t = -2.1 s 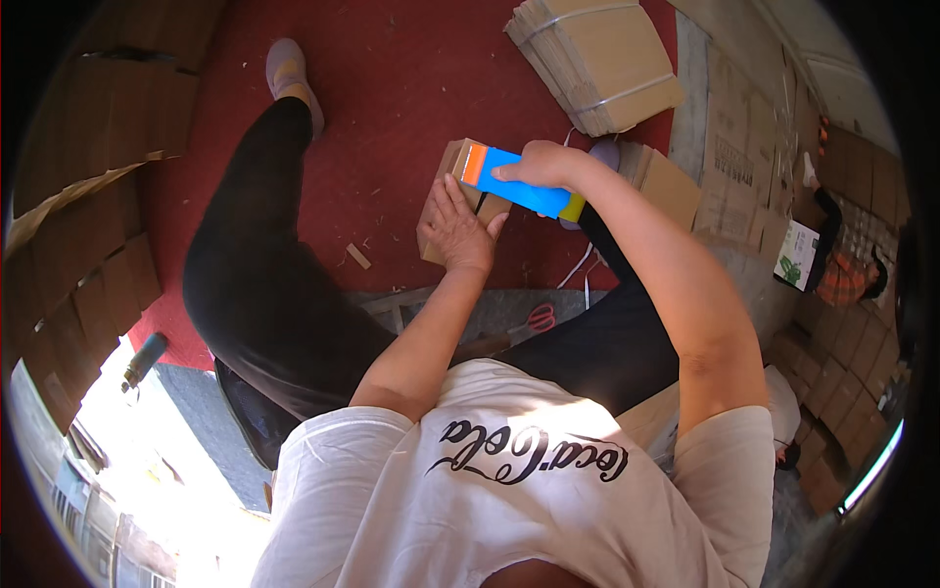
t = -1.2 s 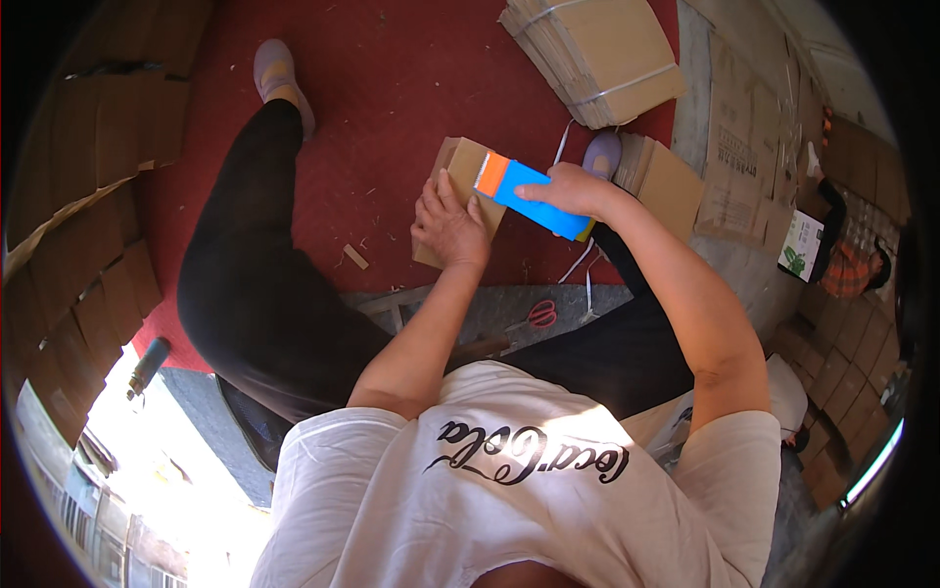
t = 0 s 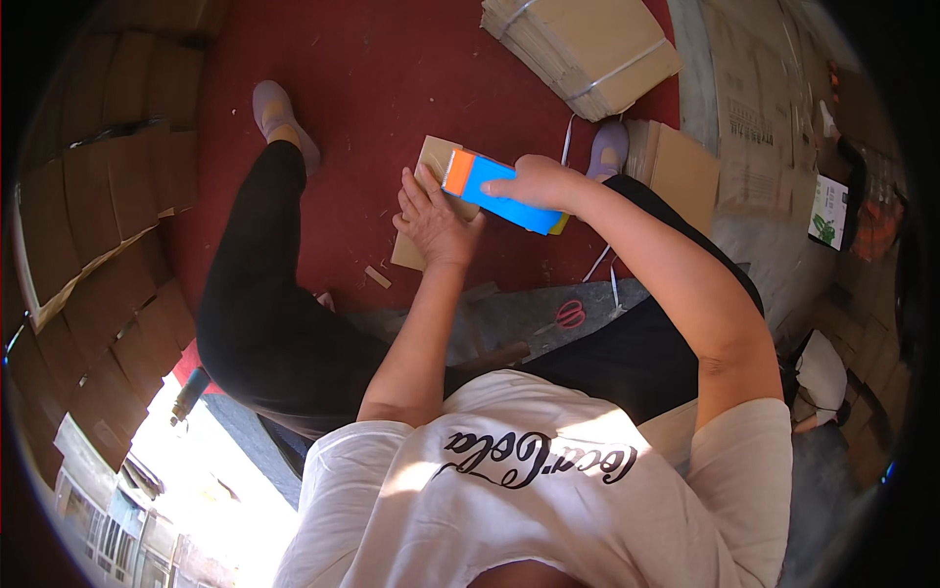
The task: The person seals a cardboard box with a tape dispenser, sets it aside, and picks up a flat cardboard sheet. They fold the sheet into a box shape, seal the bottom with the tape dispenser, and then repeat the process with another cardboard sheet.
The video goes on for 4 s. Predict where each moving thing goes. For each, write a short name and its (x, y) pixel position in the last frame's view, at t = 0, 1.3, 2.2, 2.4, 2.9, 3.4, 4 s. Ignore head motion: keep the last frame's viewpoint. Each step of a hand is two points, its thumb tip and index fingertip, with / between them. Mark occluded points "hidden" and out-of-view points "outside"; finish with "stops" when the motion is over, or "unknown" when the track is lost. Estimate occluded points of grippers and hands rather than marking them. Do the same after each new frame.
blue and orange tape dispenser: (505, 193) (520, 199) (566, 215) (573, 220) (541, 204) (595, 229) (573, 224)
right hand: (483, 191)/(520, 193) (510, 203)/(539, 203) (565, 219)/(576, 216) (574, 224)/(584, 222) (532, 208)/(551, 206) (596, 236)/(606, 229) (570, 229)/(586, 227)

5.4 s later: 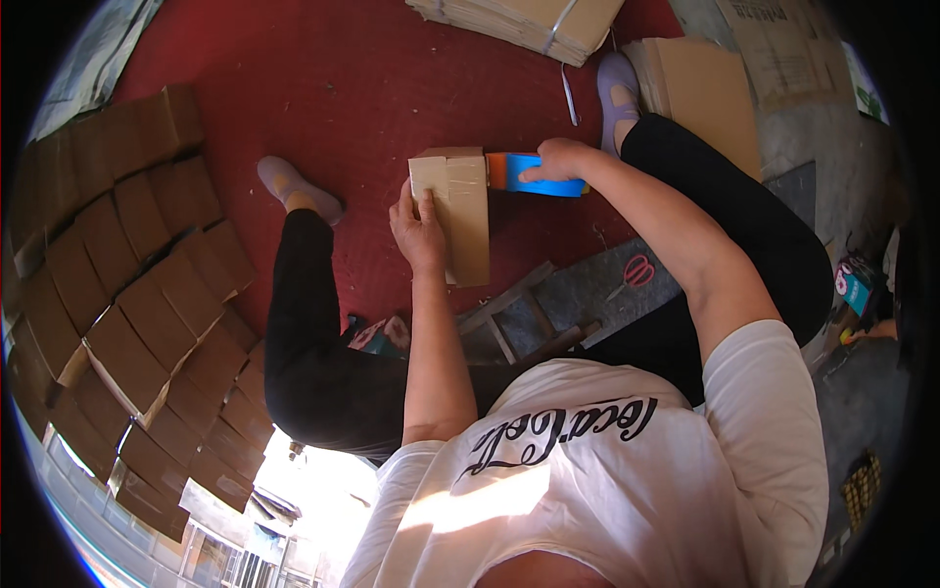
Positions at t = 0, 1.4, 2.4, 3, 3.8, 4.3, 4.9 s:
small brown cardboard box: (451, 215) (444, 212) (448, 210) (446, 209) (444, 208) (448, 205) (433, 200)
blue and orange tape dispenser: (536, 173) (622, 211) (614, 201) (596, 192) (529, 185) (559, 149) (559, 152)
left hand: (434, 191)/(405, 180) (491, 210)/(407, 191) (491, 212)/(434, 175) unknown
right hand: (523, 181)/(547, 166) (625, 216)/(641, 210) (611, 207)/(629, 201) (590, 195)/(610, 187) (504, 186)/(531, 180) (539, 165)/(556, 155) (484, 157)/(482, 160)

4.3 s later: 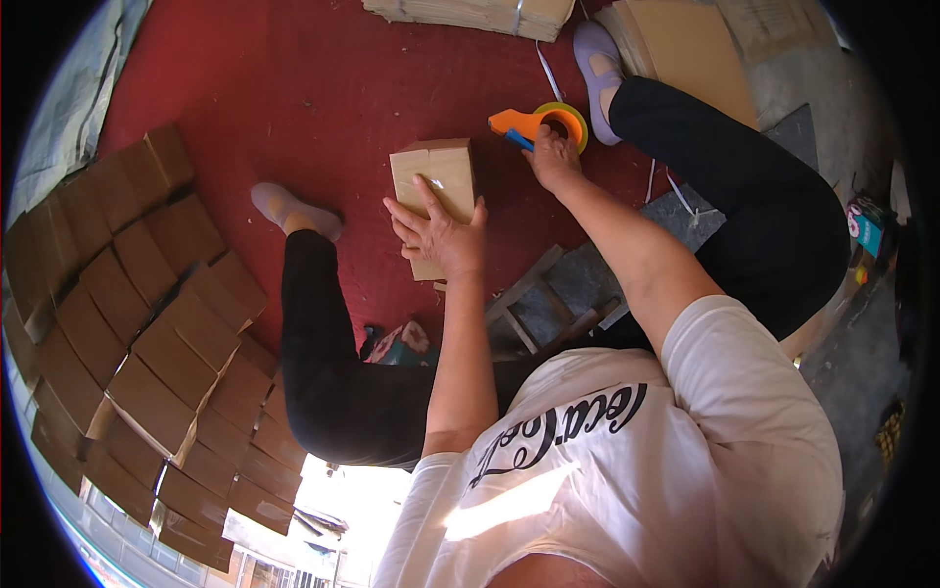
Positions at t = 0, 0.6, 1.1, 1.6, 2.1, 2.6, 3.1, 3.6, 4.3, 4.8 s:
small brown cardboard box: (438, 207) (422, 205) (424, 217) (425, 218) (419, 216) (421, 214) (430, 215) (458, 209) (452, 211) (460, 208)
left hand: (477, 205)/(416, 175) (431, 207)/(365, 197) (431, 216)/(366, 215) (432, 218)/(367, 218) (433, 216)/(366, 219) (454, 211)/(378, 214) (455, 210)/(382, 209) (453, 202)/(406, 201) (405, 184)/(384, 180) (442, 191)/(386, 183)
right hand: (526, 150)/(542, 136) (467, 151)/(466, 154) (427, 159)/(429, 154) (421, 156)/(423, 155) (422, 157)/(431, 144) (381, 143)/(389, 122) (432, 124)/(432, 126) (399, 127)/(417, 114) (434, 120)/(443, 99) (433, 131)/(440, 129)

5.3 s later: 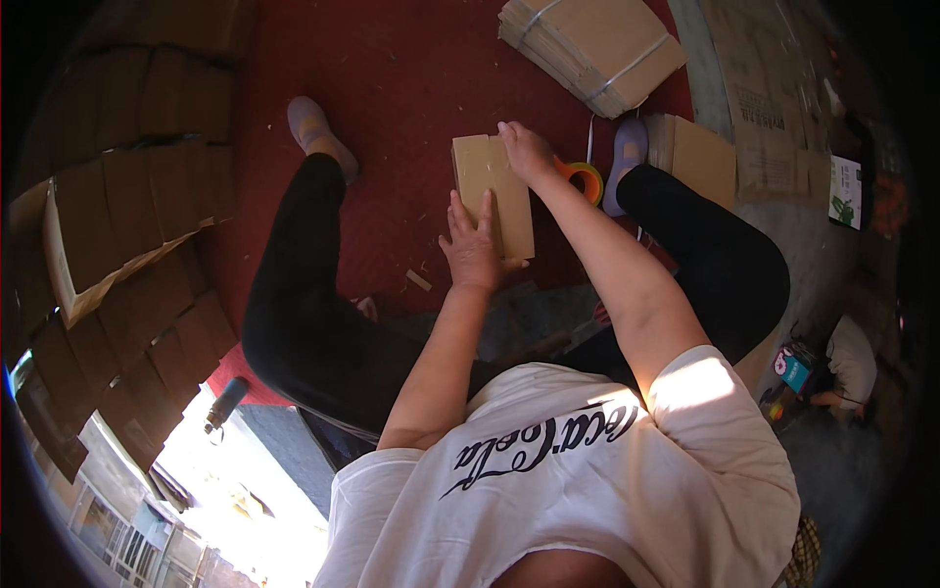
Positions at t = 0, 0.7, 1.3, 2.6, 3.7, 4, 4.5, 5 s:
small brown cardboard box: (491, 198) (490, 197) (493, 202) (487, 190) (495, 167) (495, 167) (481, 162) (481, 162)
left hand: (518, 266)/(487, 190) (514, 258)/(483, 187) (516, 261)/(488, 189) (521, 253)/(490, 176) (482, 214)/(457, 188) (473, 210)/(456, 188) (486, 216)/(437, 182) (504, 227)/(457, 179)
right hand: (503, 122)/(505, 132) (497, 137)/(499, 137) (455, 146)/(459, 116) (485, 101)/(496, 112) (497, 206)/(528, 166) (499, 204)/(524, 162) (491, 203)/(518, 159) (490, 196)/(519, 154)

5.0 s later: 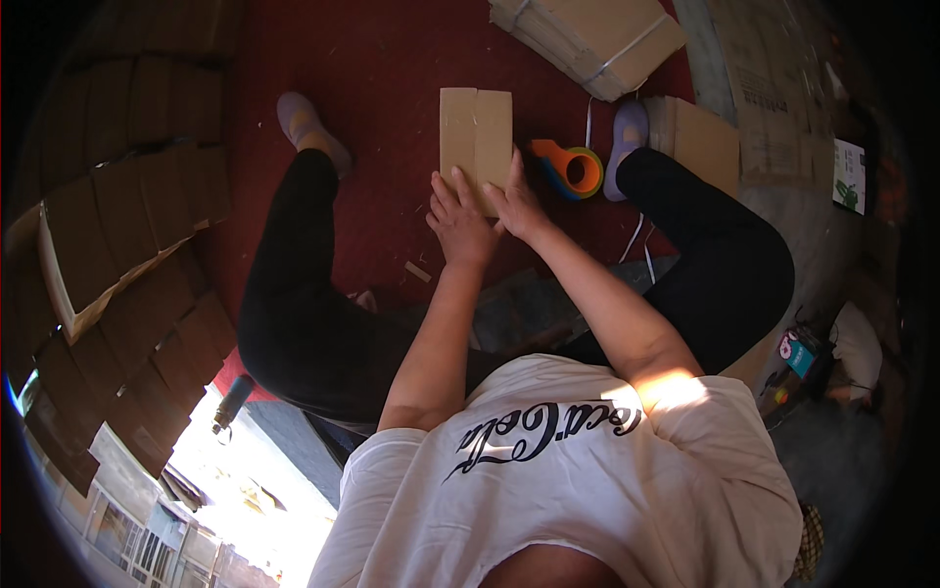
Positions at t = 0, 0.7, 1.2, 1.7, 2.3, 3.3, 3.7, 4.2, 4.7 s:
blue and orange tape dispenser: (570, 168) (570, 168) (571, 165) (567, 165) (581, 146) (548, 244) (569, 203) (561, 194) (561, 193)
left hand: (502, 217)/(452, 170) (497, 219)/(463, 170) (513, 211)/(467, 165) (512, 214)/(465, 166) (514, 205)/(467, 164) (485, 209)/(499, 220) (418, 181)/(432, 185) (429, 170)/(443, 178) (460, 173)/(458, 180)
right hand: (487, 186)/(515, 142) (488, 172)/(517, 137) (559, 174)/(579, 166) (548, 186)/(566, 179) (584, 167)/(585, 150) (559, 278)/(557, 249) (577, 227)/(581, 206) (559, 212)/(575, 205) (553, 203)/(576, 197)

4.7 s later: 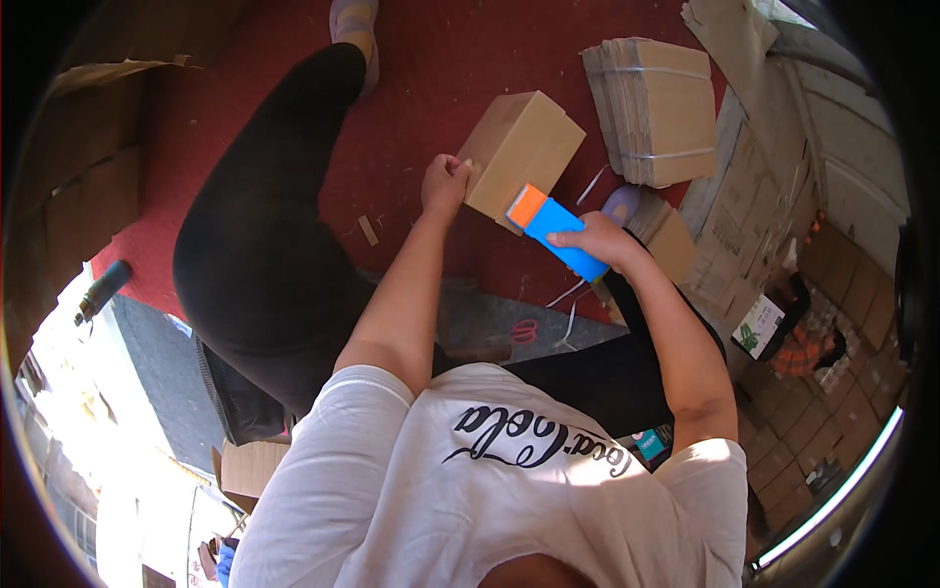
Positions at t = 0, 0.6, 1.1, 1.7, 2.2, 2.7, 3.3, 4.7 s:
small brown cardboard box: (519, 157) (518, 162) (517, 153) (495, 145) (492, 140) (484, 138) (506, 119) (516, 149)
blue and orange tape dispenser: (558, 234) (560, 230) (563, 241) (581, 250) (556, 227) (526, 212) (602, 158) (585, 233)
left hand: (467, 161)/(458, 165) (517, 230)/(481, 175) (510, 214)/(465, 158) (486, 210)/(441, 143) (486, 208)/(431, 136) (480, 194)/(428, 140) (505, 191)/(438, 130) (477, 192)/(416, 131)
right hand: (551, 239)/(567, 243) (546, 234)/(563, 238) (550, 247)/(558, 249) (577, 261)/(580, 256) (539, 232)/(554, 230) (505, 215)/(516, 203) (547, 138)/(573, 159) (511, 127)/(556, 120)

